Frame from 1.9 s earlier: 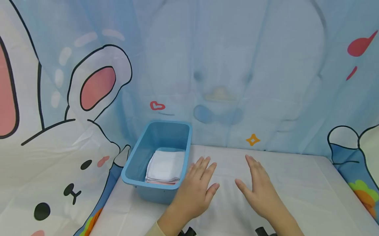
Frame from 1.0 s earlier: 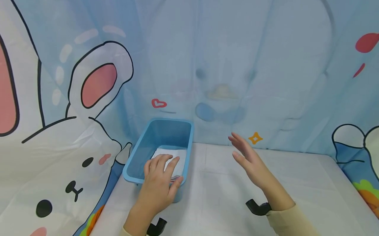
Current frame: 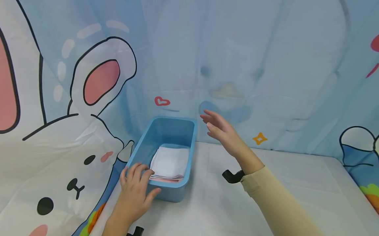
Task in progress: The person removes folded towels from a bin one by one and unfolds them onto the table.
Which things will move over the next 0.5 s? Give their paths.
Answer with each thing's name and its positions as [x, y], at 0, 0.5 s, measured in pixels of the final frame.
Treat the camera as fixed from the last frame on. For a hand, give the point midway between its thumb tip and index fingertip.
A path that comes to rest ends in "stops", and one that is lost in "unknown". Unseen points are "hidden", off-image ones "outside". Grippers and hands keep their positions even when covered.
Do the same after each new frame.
left hand: [169, 179] [162, 181]
right hand: [215, 118] [199, 110]

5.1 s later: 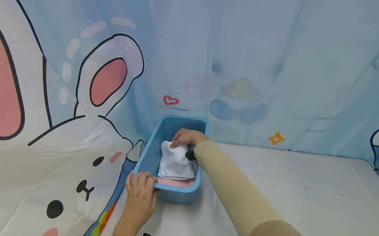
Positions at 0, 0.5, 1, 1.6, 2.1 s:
white towel: [177, 161] [177, 158] [176, 155] [174, 150] [174, 143]
right hand: [182, 145] [183, 142] [181, 139] [180, 134] [181, 128]

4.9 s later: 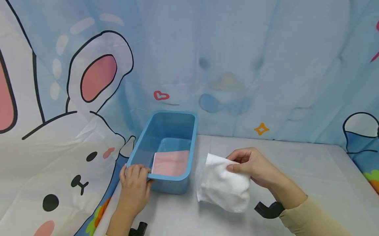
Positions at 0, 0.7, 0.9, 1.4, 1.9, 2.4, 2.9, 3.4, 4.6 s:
left hand: [164, 175] [164, 174] [164, 175] [163, 172] [169, 172] [189, 179] [220, 200] stops
right hand: [235, 166] [236, 168] [236, 166] [236, 163] [236, 162] [229, 156] [224, 155] [224, 159] [240, 156]

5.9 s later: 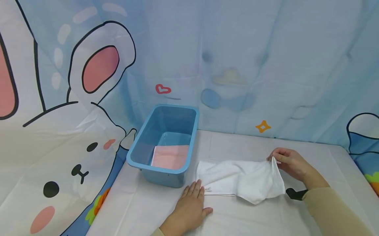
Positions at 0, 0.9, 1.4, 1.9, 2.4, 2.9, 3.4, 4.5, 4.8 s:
white towel: [241, 179] [240, 178] [239, 178] [239, 179] [238, 182] [238, 187] [237, 190] [227, 197] [228, 199]
right hand: [279, 156] [271, 150] [260, 156] [261, 163] [267, 173] [269, 185] [267, 193] [254, 215] [257, 212]

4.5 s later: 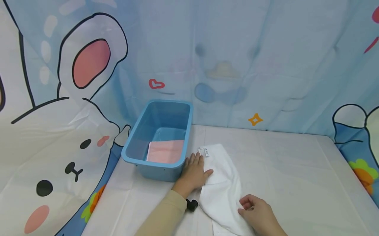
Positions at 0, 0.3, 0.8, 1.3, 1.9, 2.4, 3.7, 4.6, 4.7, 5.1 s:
white towel: [222, 189] [223, 190] [223, 190] [223, 190] [224, 191] [225, 190] [227, 185] [236, 187] stops
left hand: [217, 160] [216, 162] [210, 174] [206, 185] [209, 190] [211, 191] [233, 203] [235, 207] [235, 207] [229, 206]
right hand: [248, 204] [251, 201] [230, 170] [214, 176] [216, 174] [221, 168] [246, 161] [266, 161] [268, 162] [276, 165]

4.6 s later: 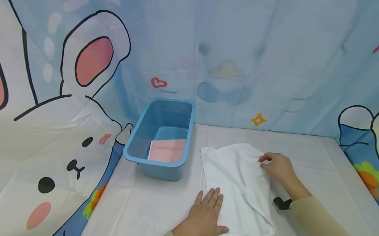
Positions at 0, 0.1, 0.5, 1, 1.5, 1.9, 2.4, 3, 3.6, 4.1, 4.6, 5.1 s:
left hand: [237, 208] [236, 208] [230, 207] [222, 205] [219, 205] [215, 206] [214, 205] unknown
right hand: [268, 162] [271, 163] [279, 166] [284, 173] [287, 180] [289, 184] [282, 182] [272, 193] [279, 216] [279, 232] [261, 187] [269, 154]

